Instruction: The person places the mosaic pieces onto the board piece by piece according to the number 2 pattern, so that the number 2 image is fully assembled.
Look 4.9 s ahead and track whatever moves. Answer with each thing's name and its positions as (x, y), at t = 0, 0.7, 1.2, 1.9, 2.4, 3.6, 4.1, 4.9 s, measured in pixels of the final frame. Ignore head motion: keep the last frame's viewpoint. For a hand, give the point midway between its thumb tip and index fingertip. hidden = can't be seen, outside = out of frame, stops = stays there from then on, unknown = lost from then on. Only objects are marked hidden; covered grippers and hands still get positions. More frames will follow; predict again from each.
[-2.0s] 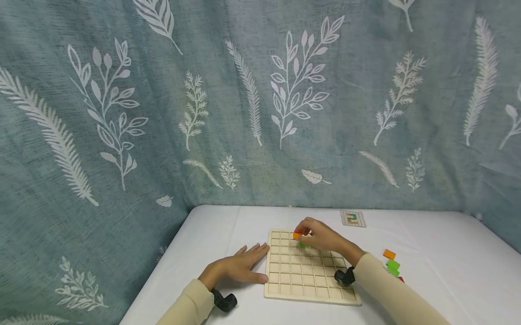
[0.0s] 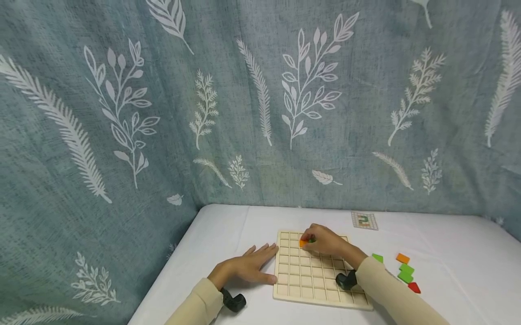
right hand: (306, 242) (306, 242) (304, 234) (323, 236) (352, 239) (381, 258) stops

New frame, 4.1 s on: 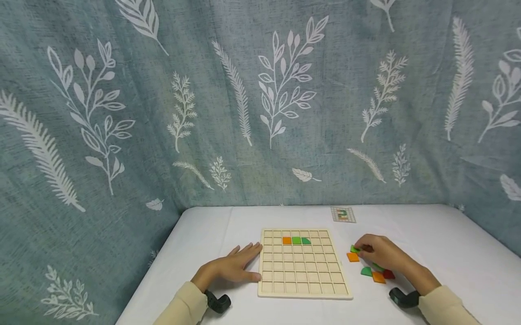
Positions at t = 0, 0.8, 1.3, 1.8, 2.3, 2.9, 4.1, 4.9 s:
light green square tile: (355, 249) (356, 249) (355, 248) (353, 245) (348, 244) (339, 245) (321, 242) (309, 240)
right hand: (358, 250) (356, 249) (356, 247) (354, 244) (350, 242) (342, 243) (325, 240) (313, 238)

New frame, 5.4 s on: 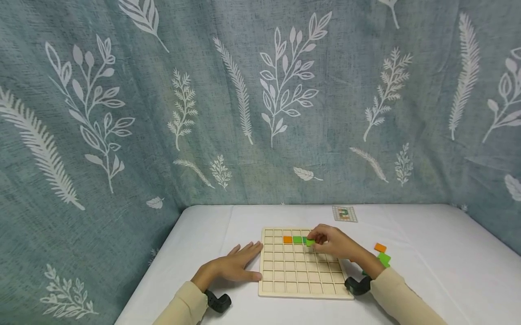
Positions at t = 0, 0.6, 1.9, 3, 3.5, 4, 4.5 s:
right hand: (313, 240) (311, 244) (311, 244) (328, 237) (348, 245) (366, 256) (370, 269)

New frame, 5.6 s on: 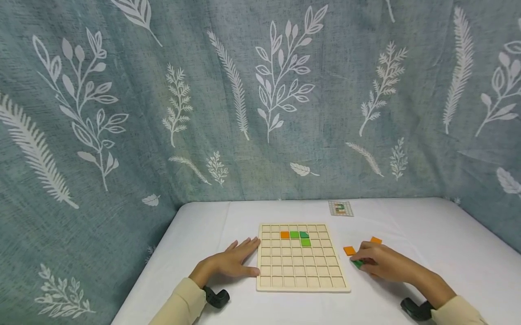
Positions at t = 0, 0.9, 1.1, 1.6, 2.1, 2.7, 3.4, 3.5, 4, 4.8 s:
dark green quarter-circle tile: (357, 264) (354, 260) (353, 260) (348, 258) (338, 257) (325, 248) (309, 246) stops
right hand: (357, 263) (352, 257) (352, 257) (350, 254) (341, 252) (327, 244) (312, 242) (312, 243) (310, 243) (310, 249)

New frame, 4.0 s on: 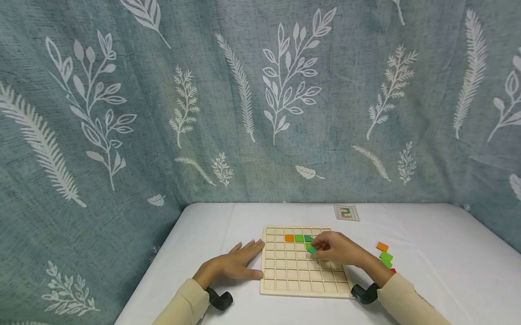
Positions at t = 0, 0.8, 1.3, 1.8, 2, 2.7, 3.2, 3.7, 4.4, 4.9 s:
right hand: (315, 247) (315, 253) (317, 253) (317, 252) (318, 251) (323, 245) (354, 245) (382, 256) (385, 260) (383, 261)

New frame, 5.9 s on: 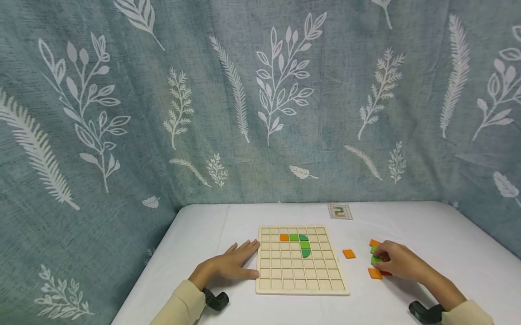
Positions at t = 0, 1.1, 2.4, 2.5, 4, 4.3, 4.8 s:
light green square tile: (376, 261) (373, 257) (333, 244) (330, 244) (294, 249) (294, 248) (295, 253)
right hand: (375, 258) (372, 256) (332, 244) (329, 243) (297, 246) (297, 247) (297, 251)

